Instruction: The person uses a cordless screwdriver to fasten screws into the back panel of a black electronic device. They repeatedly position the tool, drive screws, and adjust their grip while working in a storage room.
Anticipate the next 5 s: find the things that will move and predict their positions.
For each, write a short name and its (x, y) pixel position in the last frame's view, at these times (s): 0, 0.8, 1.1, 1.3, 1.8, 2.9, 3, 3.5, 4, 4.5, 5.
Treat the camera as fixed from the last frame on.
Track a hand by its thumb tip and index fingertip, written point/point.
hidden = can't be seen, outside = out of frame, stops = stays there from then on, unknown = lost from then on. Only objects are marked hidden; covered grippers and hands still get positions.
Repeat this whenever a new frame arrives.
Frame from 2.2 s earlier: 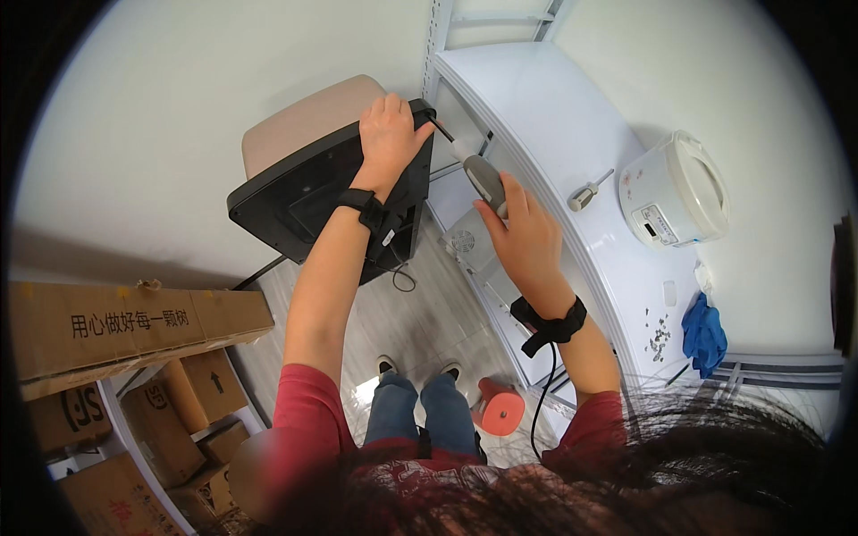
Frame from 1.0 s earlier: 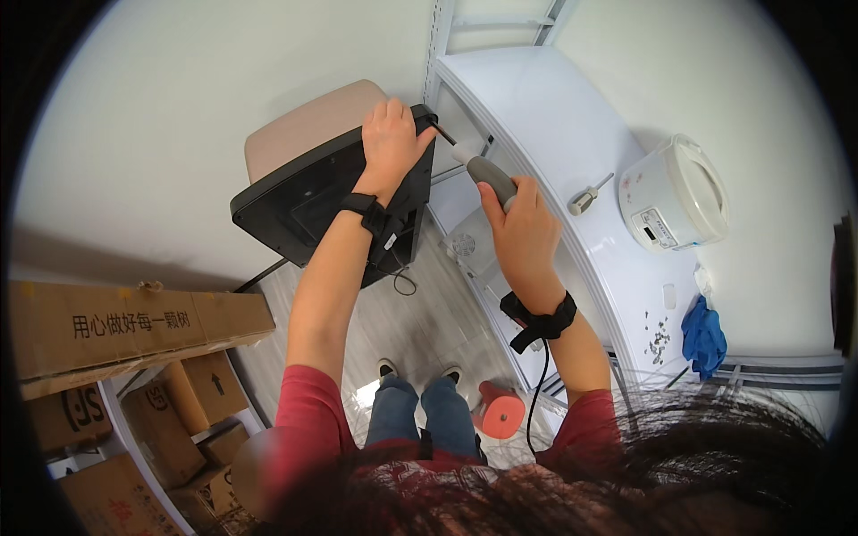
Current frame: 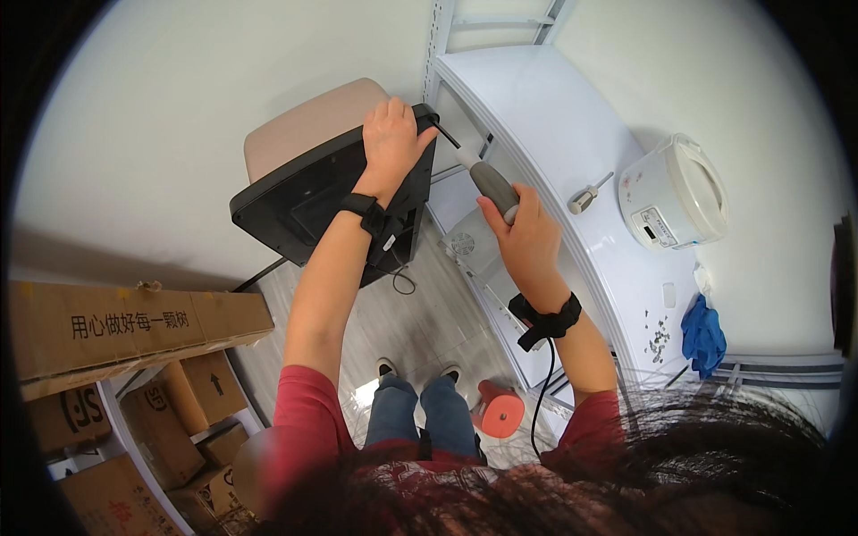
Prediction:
gray and white screwdriver: (484, 176) (484, 175) (487, 177) (487, 175) (480, 184) (493, 172) (491, 175) (495, 180) (503, 179) (499, 177) (504, 182)
right hand: (479, 206)/(509, 187) (483, 214)/(510, 190) (482, 206)/(511, 192) (486, 195)/(514, 183) (475, 213)/(499, 182) (497, 194)/(510, 178) (496, 193)/(515, 193) (500, 195)/(524, 191) (513, 200)/(537, 179) (503, 206)/(530, 188) (520, 193)/(532, 207)

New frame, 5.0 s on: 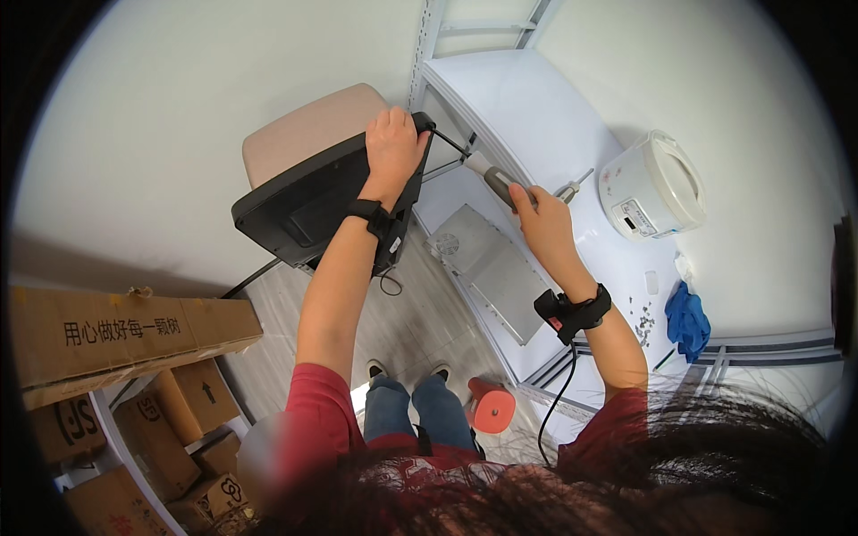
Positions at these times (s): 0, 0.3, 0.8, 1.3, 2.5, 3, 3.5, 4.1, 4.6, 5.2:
gray and white screwdriver: (495, 178) (495, 179) (495, 178) (500, 176) (445, 254) (392, 295) (402, 303) (395, 313) stops
left hand: (427, 134)/(408, 124) (426, 135)/(408, 125) (427, 134)/(409, 125) (427, 134)/(408, 124) (360, 240)/(366, 232) (324, 299)/(325, 302) (341, 308)/(342, 304) (337, 312)/(334, 308) (336, 314)/(336, 310) (341, 312)/(341, 310)
right hand: (510, 188)/(521, 202) (503, 205)/(521, 177) (508, 201)/(516, 182) (513, 193)/(529, 186) (462, 265)/(471, 254) (411, 300)/(416, 288) (418, 310)/(424, 296) (412, 318)/(419, 304) (414, 321)/(420, 306) (414, 322)/(425, 310)

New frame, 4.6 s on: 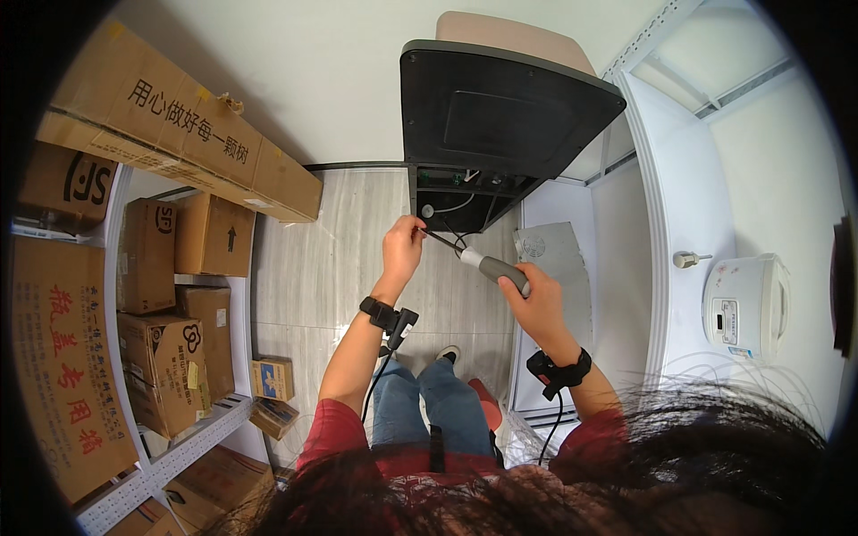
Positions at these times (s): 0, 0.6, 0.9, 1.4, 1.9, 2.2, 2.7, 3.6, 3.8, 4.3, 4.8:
gray and white screwdriver: (487, 265) (489, 266) (489, 264) (485, 265) (486, 259) (485, 233) (451, 218) (435, 212) (436, 211) (435, 203) (421, 189)
left hand: (417, 231)/(420, 226) (423, 232)/(426, 230) (422, 231)/(425, 225) (420, 222)/(423, 212) (421, 217)/(424, 202) (413, 189)/(398, 161) (426, 134)/(414, 115) (429, 134)/(417, 117) (430, 133)/(418, 118) (431, 136)/(418, 123) (437, 137)/(423, 120)
right hand: (502, 279)/(514, 270) (502, 281)/(517, 277) (501, 278)/(516, 277) (499, 282)/(507, 271) (501, 278)/(509, 272) (500, 258)/(506, 249) (449, 244)/(468, 231) (430, 235)/(450, 224) (431, 236)/(451, 223) (428, 232)/(449, 211) (411, 222)/(437, 208)

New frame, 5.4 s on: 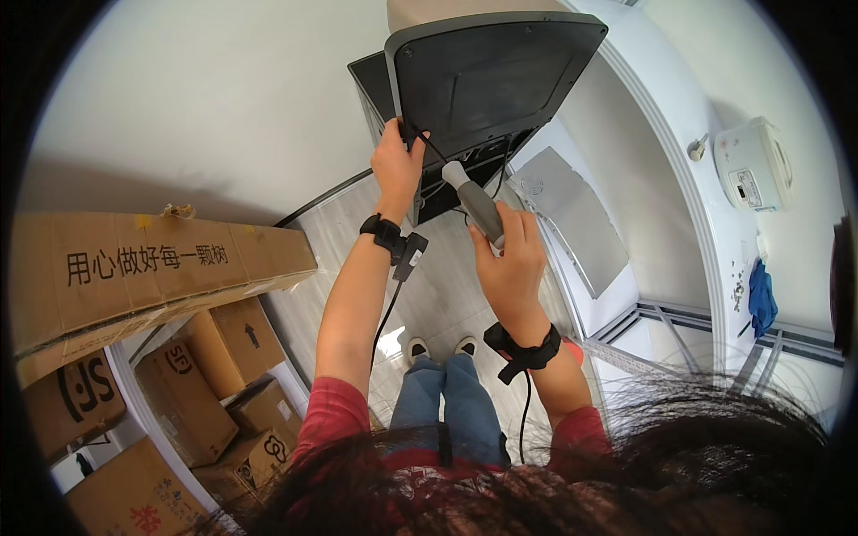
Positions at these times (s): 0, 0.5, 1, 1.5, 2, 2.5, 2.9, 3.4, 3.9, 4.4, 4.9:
gray and white screwdriver: (468, 192) (466, 192) (483, 183) (483, 182) (480, 183) (478, 188) (477, 191) (476, 192) (473, 183) (469, 188) (479, 183)
left hand: (428, 132)/(402, 122) (427, 135)/(407, 125) (427, 137)/(409, 125) (429, 135)/(410, 126) (429, 137)/(409, 128) (425, 142)/(407, 122) (482, 175)/(481, 161) (473, 178)/(473, 164) (422, 138)/(399, 118) stops
right hand: (476, 225)/(497, 204) (466, 228)/(498, 205) (490, 208)/(508, 193) (495, 213)/(510, 187) (482, 211)/(505, 187) (495, 209)/(518, 187) (492, 208)/(510, 193) (476, 222)/(498, 195) (481, 212)/(502, 184) (474, 224)/(495, 199) (483, 199)/(510, 201)

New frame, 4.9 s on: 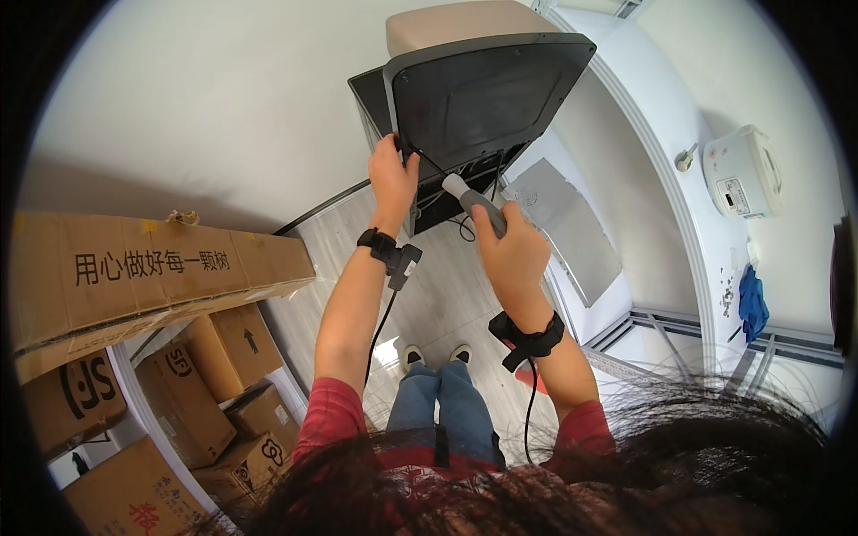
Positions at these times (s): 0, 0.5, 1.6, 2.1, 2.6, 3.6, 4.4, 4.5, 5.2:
gray and white screwdriver: (469, 198) (467, 202) (495, 213) (593, 232) (735, 293) (719, 301) (719, 287) (721, 288) (732, 289)
left hand: (416, 151)/(395, 135) (418, 154)/(398, 138) (416, 159)/(395, 137) (570, 207)/(596, 198) (737, 284)/(749, 289) (699, 300)/(705, 293) (707, 289)/(709, 288) (707, 291)/(710, 289) (715, 280)/(717, 279)
right hand: (473, 213)/(498, 215) (469, 236)/(493, 214) (511, 234)/(526, 242) (596, 267)/(615, 251) (718, 311)/(732, 298) (707, 316)/(717, 314) (709, 302)/(718, 300) (710, 302)/(719, 300) (723, 302)/(730, 300)

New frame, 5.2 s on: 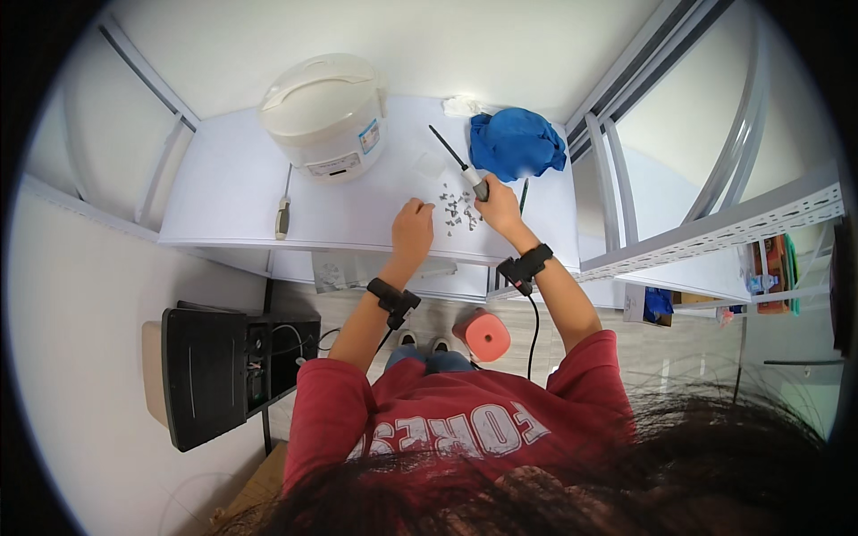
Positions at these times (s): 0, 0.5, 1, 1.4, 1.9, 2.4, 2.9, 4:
gray and white screwdriver: (471, 176) (434, 162) (437, 161) (453, 174) (458, 174) (455, 171) (449, 174) (450, 195)
left hand: (430, 215)/(432, 210) (412, 207)/(409, 190) (436, 207)/(428, 204) (456, 200)/(451, 203) (438, 201)/(436, 198) (436, 201)/(438, 199) (438, 202)/(439, 200) (455, 217)/(452, 220)
right hand: (474, 199)/(482, 185) (444, 185)/(450, 169) (443, 186)/(450, 173) (455, 198)/(463, 184) (466, 197)/(472, 180) (460, 193)/(467, 179) (461, 194)/(464, 180) (459, 217)/(461, 198)

